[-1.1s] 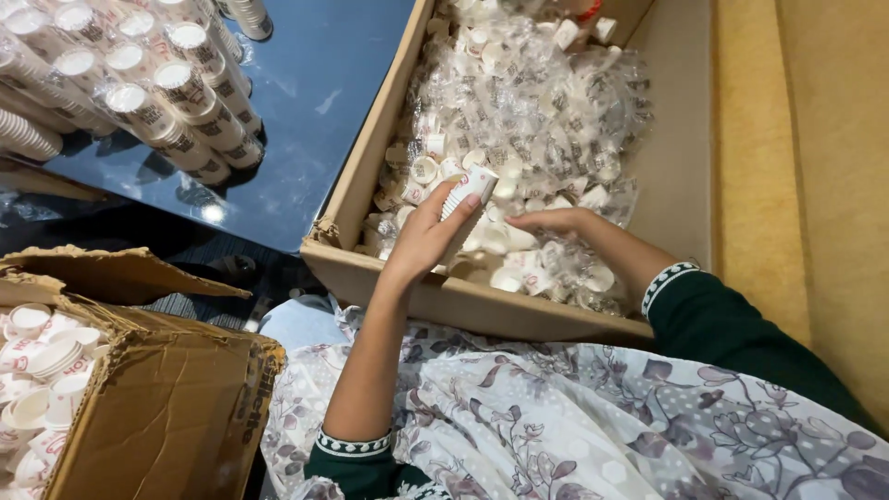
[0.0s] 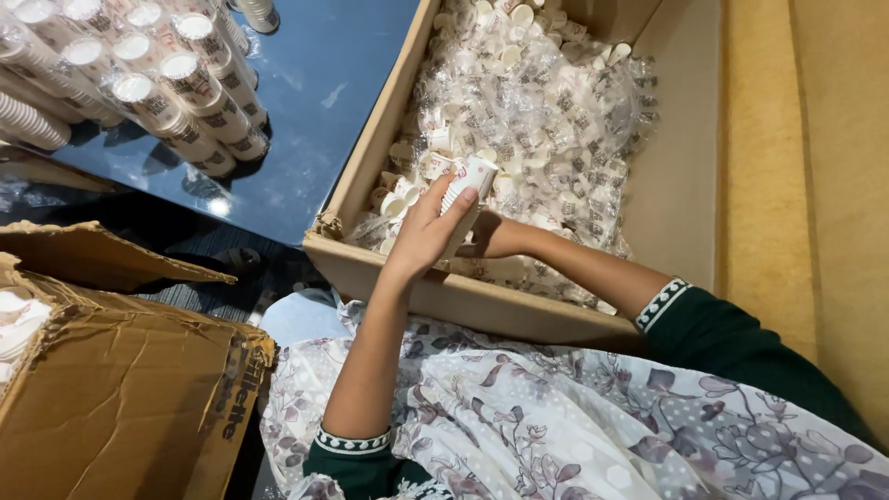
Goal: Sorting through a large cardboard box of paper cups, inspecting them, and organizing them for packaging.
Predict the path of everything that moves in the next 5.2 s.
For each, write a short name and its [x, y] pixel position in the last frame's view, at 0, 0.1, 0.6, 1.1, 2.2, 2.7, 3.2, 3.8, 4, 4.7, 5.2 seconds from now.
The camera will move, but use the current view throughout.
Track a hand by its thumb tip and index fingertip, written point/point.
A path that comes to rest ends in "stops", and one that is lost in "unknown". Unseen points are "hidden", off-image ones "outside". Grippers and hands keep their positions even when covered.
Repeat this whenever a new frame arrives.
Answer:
white paper cup with red print: hidden hidden hidden hidden hidden hidden [501, 160] [483, 154] [480, 150] [481, 148] hidden
left hand: [469, 190]/[462, 176] [469, 192]/[456, 173] [471, 192]/[460, 173] [474, 193]/[471, 183] [465, 184]/[458, 164] [470, 192]/[466, 175] [479, 204]/[474, 184] [464, 191]/[457, 158] [466, 192]/[457, 150] [464, 190]/[461, 153] [467, 196]/[466, 161]
right hand: [458, 252]/[452, 236] [469, 266]/[458, 246] [504, 209]/[496, 190] [494, 229]/[496, 212] [489, 153]/[482, 146] [495, 233]/[489, 221] [506, 158]/[519, 156] [534, 128]/[515, 120] [531, 122]/[514, 113] [516, 281]/[504, 254] [528, 128]/[520, 117]

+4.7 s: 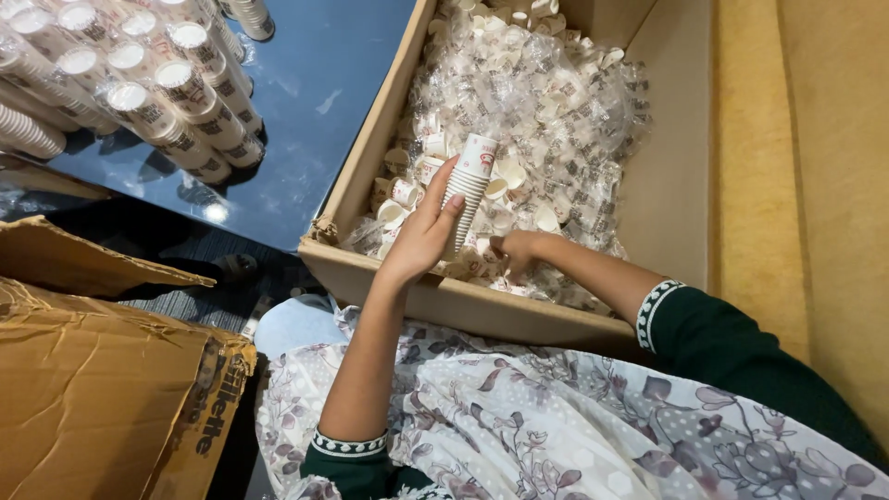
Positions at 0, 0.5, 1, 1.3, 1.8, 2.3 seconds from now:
stack of nested white paper cups: [468, 187] [472, 190] [473, 185] [449, 166] [223, 131] [256, 164]
white paper cup with red print: hidden [491, 132] [487, 148] [453, 112] [187, 92] [236, 141]
clear printed plastic sleeve: hidden hidden hidden hidden [543, 195] [485, 146]
left hand: [461, 195]/[458, 159] [464, 202]/[462, 167] [463, 204]/[455, 171] [445, 188]/[437, 154] [261, 167]/[203, 135] [284, 188]/[234, 162]
right hand: [513, 285]/[501, 257] [524, 133]/[517, 123] [533, 133]/[514, 136] [539, 126]/[532, 121] [539, 169]/[527, 161] [519, 154]/[520, 126]

